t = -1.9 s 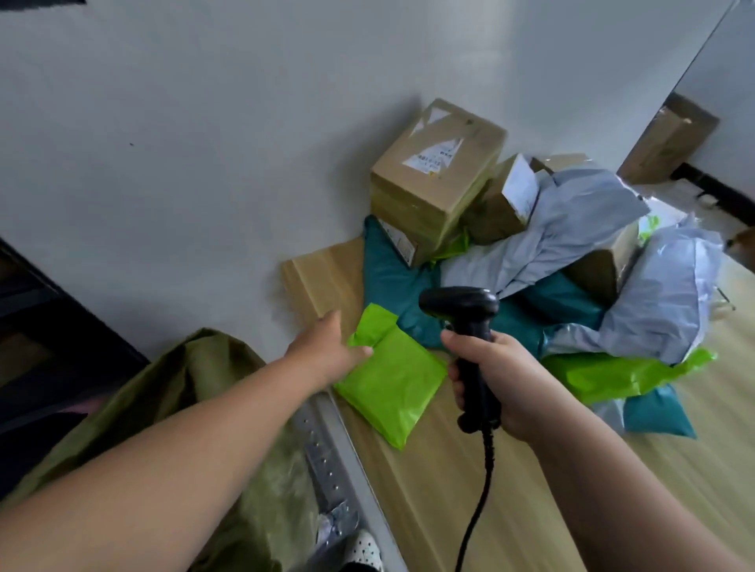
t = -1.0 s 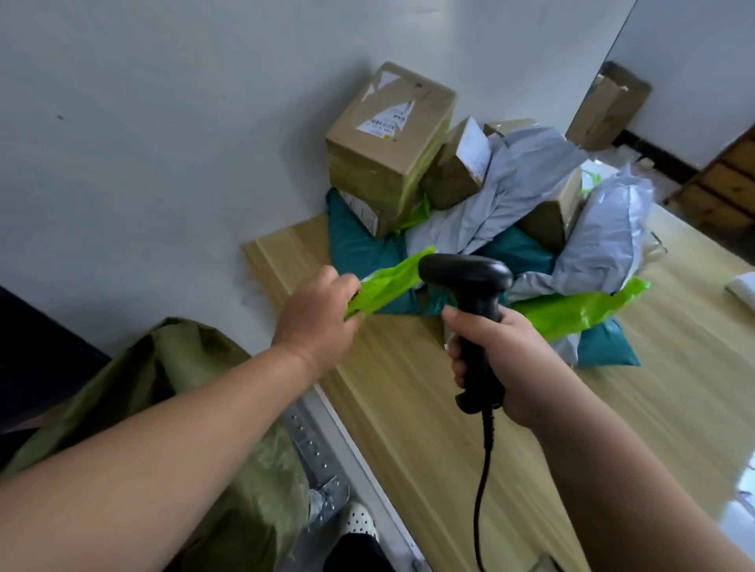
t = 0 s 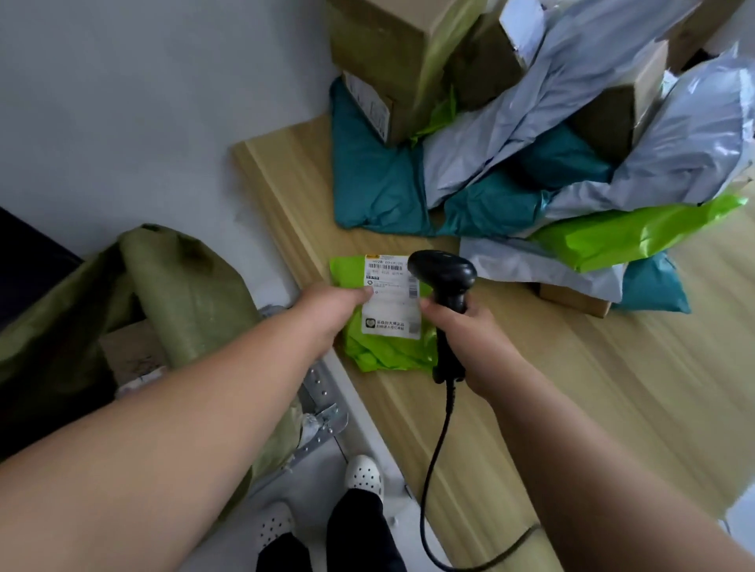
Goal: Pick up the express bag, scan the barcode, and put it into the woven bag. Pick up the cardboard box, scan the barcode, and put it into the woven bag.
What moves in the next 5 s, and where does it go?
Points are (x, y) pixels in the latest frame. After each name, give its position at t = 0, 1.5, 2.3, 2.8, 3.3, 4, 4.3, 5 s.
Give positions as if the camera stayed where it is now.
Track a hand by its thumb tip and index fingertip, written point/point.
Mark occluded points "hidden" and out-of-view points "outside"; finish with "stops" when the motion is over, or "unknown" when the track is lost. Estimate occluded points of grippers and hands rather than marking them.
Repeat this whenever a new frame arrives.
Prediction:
black barcode scanner: (447, 301) outside (95, 353) (367, 133) outside outside outside (577, 372)
lime green express bag: (385, 313) outside (53, 411) (82, 411) stops
cardboard box with fragile sticker: (401, 41) (401, 41) (401, 41) (401, 41) outside outside outside (379, 291)
left hand: (372, 291)/(366, 292) outside (40, 394)/(15, 371) (140, 136)/(98, 107) outside outside (402, 11)/outside (319, 383)/(381, 297)
right hand: (417, 296)/(424, 287) outside (1, 369)/(90, 364) (301, 128)/(329, 162) outside/(464, 8) outside outside (504, 342)/(509, 336)

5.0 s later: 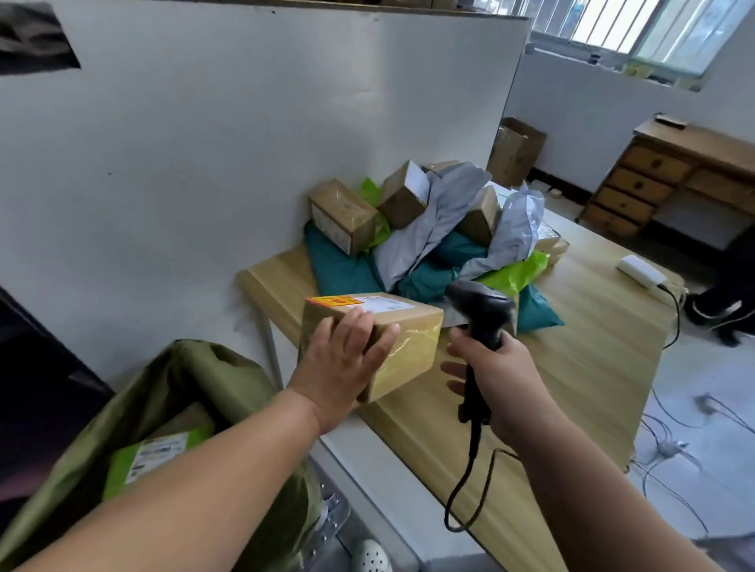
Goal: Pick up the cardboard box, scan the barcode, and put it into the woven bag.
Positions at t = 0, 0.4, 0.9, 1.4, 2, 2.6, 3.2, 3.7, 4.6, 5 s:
black barcode scanner: (481, 333) (510, 384) (473, 377) (472, 372) (430, 290) (323, 276) (235, 358) (170, 469) (165, 448) (181, 450)
cardboard box with fragile sticker: (375, 342) (407, 357) (408, 364) (411, 381) (311, 295) (173, 331) (96, 474) (133, 496) (132, 463) (132, 463)
olive green woven bag: (165, 454) (165, 454) (165, 454) (165, 454) (165, 454) (165, 454) (165, 454) (165, 454) (177, 481) (202, 473)
left hand: (357, 395)/(388, 326) (410, 444)/(415, 371) (375, 353)/(361, 354) (397, 401)/(389, 415) (316, 334)/(267, 322) (195, 378)/(124, 364) (117, 485)/(71, 487) (140, 536)/(140, 516) outside outside
right hand: (449, 327)/(452, 328) (480, 380)/(482, 379) (449, 375)/(452, 378) (449, 374)/(454, 373) (400, 284)/(402, 298) (273, 279)/(301, 305) (185, 366)/(208, 381) (131, 492)/(150, 485) (134, 471)/(156, 466) (144, 470)/(166, 466)

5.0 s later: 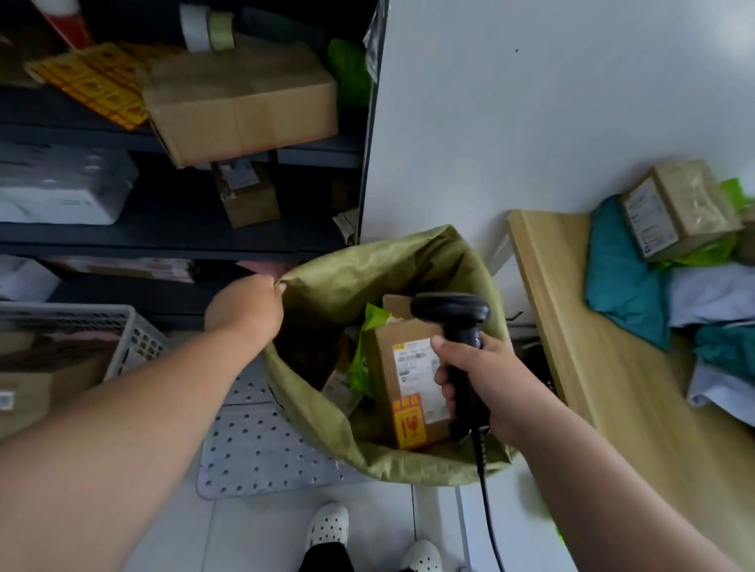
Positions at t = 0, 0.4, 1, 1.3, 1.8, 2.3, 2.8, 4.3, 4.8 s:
black barcode scanner: (460, 344) (465, 352) (515, 353) (638, 354) outside outside outside outside outside
small cardboard box with red-marked label: (677, 209) (677, 209) (677, 209) (677, 209) (677, 209) (679, 215) (670, 232) (479, 211) (463, 213)
olive green woven bag: (383, 354) (380, 358) (358, 346) stops
left hand: (275, 272)/(266, 294) (270, 282)/(260, 311) (348, 281)/(330, 241) (485, 276)/(474, 219) (692, 246)/(673, 184) (694, 209)/outside (721, 212)/(713, 191) (506, 171)/(479, 163) (477, 167)/(445, 176)
right hand: (428, 339)/(438, 348) (431, 347)/(440, 354) (479, 348)/(487, 355) (593, 341)/(606, 356) outside outside outside (729, 336)/(737, 357) (696, 312)/(698, 336)

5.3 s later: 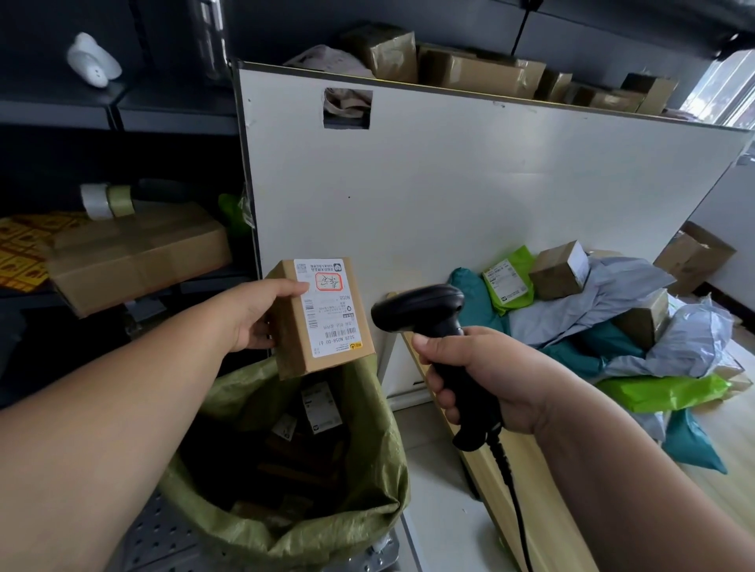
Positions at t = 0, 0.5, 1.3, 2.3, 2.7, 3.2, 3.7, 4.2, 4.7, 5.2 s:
black barcode scanner: (446, 347) (442, 366) (562, 320) (628, 292) (592, 281) (477, 287) (455, 313) (557, 336) (559, 321) (511, 323)
small cardboard box with red-marked label: (321, 316) (303, 381) hidden hidden hidden hidden hidden hidden hidden hidden
small cardboard box with white label: (559, 270) (559, 270) (559, 270) (557, 263) (495, 271) (374, 289) (369, 321) (467, 308) (403, 320) (353, 326)
left hand: (308, 290)/(296, 298) (311, 355)/(292, 354) (482, 296)/(450, 273) (557, 262)/(541, 266) (494, 256)/(474, 247) (366, 265)/(354, 264) (365, 249)/(362, 279) (466, 309)/(438, 275) (413, 327)/(378, 275) (362, 333)/(326, 286)
right hand: (404, 343)/(422, 361) (406, 363)/(417, 374) (538, 311)/(546, 323) (607, 283)/(610, 292) (567, 274)/(577, 285) (444, 286)/(459, 295) (413, 317)/(421, 309) (516, 324)/(520, 322) (520, 323)/(530, 327) (468, 332)/(492, 339)

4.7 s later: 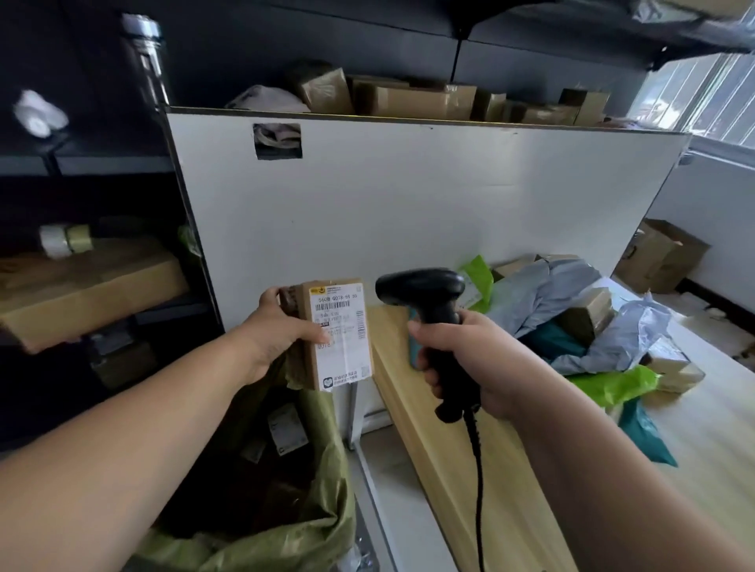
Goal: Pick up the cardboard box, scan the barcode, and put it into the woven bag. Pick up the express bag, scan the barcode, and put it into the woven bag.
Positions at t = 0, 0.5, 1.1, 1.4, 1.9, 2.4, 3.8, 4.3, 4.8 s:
black barcode scanner: (439, 324) (386, 329) (343, 336) (328, 338) (336, 354) (513, 404) (531, 305) (519, 305) (546, 319)
small cardboard box with white label: (328, 335) (266, 346) (233, 352) (221, 353) (215, 386) hidden hidden hidden hidden
lime green express bag: (474, 284) (474, 284) (474, 284) (474, 284) (474, 284) (474, 284) (471, 286) (475, 289) (479, 300)
left hand: (327, 341)/(296, 294) (281, 349)/(249, 307) (260, 359)/(236, 322) (255, 359)/(231, 323) (245, 390)/(222, 342) (390, 376)/(362, 316) (464, 299)/(458, 308) (475, 301)/(468, 303) (463, 319)/(457, 308)
right hand: (403, 329)/(415, 332) (347, 340)/(369, 346) (303, 346)/(324, 352) (290, 346)/(309, 354) (300, 362)/(318, 367) (472, 399)/(488, 409) (511, 303)/(516, 310) (500, 305)/(504, 311) (519, 318)/(528, 324)

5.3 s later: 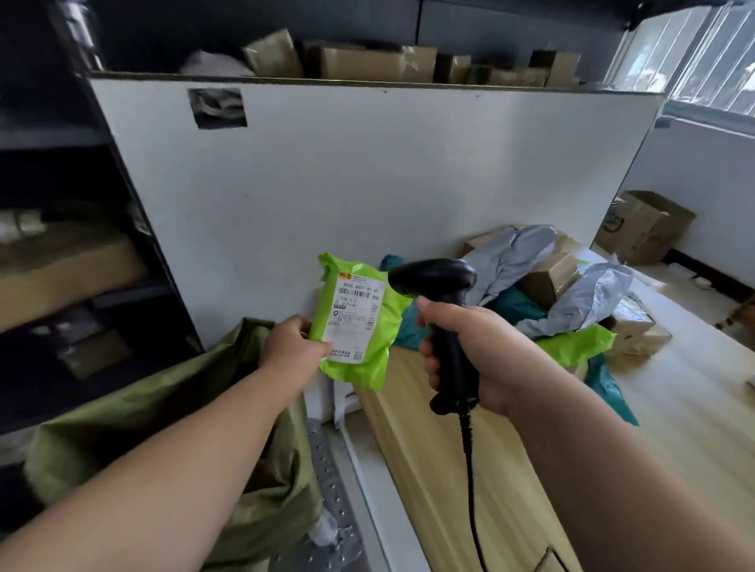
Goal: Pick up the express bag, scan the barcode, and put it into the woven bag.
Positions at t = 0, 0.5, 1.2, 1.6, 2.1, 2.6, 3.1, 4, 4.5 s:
black barcode scanner: (446, 316) (277, 324) (245, 347) (338, 350) (437, 306) (448, 302) (452, 310) (441, 313) (437, 320)
lime green express bag: (357, 321) (226, 342) (183, 383) (199, 464) hidden hidden hidden hidden hidden
teal express bag: (407, 313) (407, 313) (407, 313) (407, 313) (407, 313) (409, 299) (411, 297) (384, 317) (388, 323)
left hand: (329, 348)/(320, 338) (202, 374)/(192, 360) (150, 410)/(140, 400) (253, 358)/(224, 342) (382, 303)/(358, 309) (400, 320)/(386, 326) (421, 319)/(404, 325) (370, 326)/(346, 318) (394, 341)/(386, 339)
right hand: (412, 302)/(417, 321) (236, 315)/(254, 341) (206, 338)/(223, 358) (305, 336)/(317, 355) (418, 296)/(425, 310) (432, 293)/(437, 307) (436, 300)/(438, 311) (423, 304)/(427, 318) (419, 312)/(423, 324)

